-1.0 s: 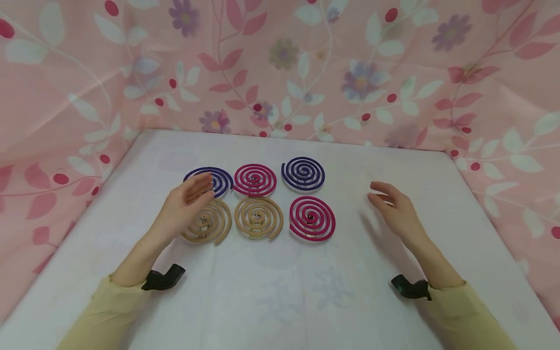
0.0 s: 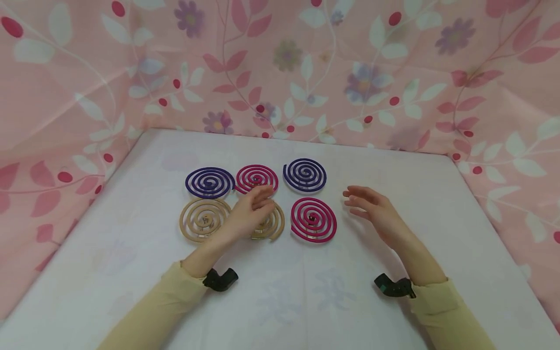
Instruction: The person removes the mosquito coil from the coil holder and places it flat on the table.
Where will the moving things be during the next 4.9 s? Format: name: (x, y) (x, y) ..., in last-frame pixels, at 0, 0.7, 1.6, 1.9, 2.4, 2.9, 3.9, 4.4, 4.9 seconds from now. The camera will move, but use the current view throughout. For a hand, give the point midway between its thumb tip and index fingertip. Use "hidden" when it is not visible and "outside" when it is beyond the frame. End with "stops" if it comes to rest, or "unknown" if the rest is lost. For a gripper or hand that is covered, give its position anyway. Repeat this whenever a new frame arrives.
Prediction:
pink mosquito coil: (313, 221) (313, 221) (313, 220) (313, 220) (314, 220) (315, 219) (336, 193) (344, 184) (350, 174)
left hand: (272, 196) (288, 206) (293, 213) (293, 214) (293, 214) (293, 213) (312, 188) (324, 181) (331, 172)
right hand: (348, 192) (337, 201) (333, 211) (333, 215) (332, 215) (332, 214) (357, 193) (367, 184) (371, 174)

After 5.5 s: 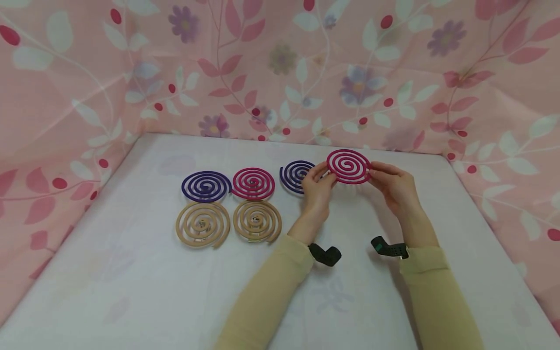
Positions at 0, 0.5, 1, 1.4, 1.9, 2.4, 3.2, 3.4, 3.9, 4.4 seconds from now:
left hand: (331, 168) (336, 165) (341, 171) (340, 174) (340, 178) (336, 179) (339, 180) stops
right hand: (369, 164) (374, 162) (377, 168) (375, 170) (375, 173) (373, 175) (372, 176) stops

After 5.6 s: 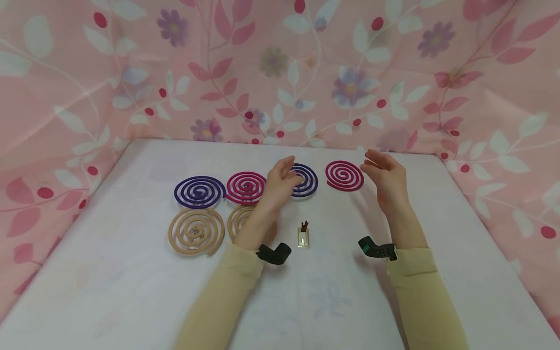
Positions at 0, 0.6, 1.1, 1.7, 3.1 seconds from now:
left hand: (297, 166) (260, 155) (267, 163) (273, 172) (279, 173)
right hand: (364, 155) (356, 148) (327, 157) (318, 171) (313, 181)

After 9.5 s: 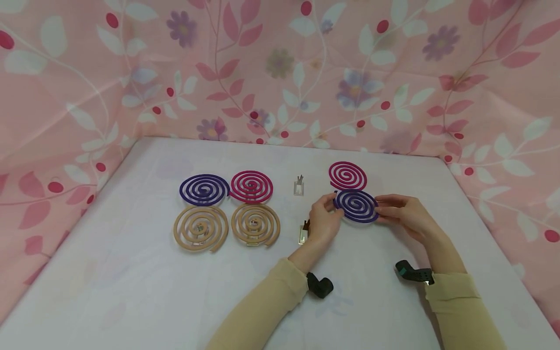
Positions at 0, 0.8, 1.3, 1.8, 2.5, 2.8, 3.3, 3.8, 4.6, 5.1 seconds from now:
left hand: (339, 203) (341, 204) (341, 203) (341, 204) (340, 203) (341, 203) (342, 203) (340, 196) (245, 197) (231, 206)
right hand: (376, 205) (376, 205) (378, 201) (378, 200) (377, 199) (376, 200) (376, 198) (371, 185) (323, 183) (289, 191)

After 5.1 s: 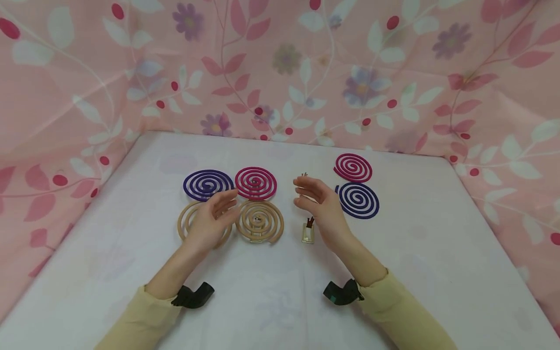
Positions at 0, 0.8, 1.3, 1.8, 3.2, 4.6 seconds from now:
right hand: (294, 189) (279, 210) (277, 213) (278, 215) (278, 213) (281, 209)

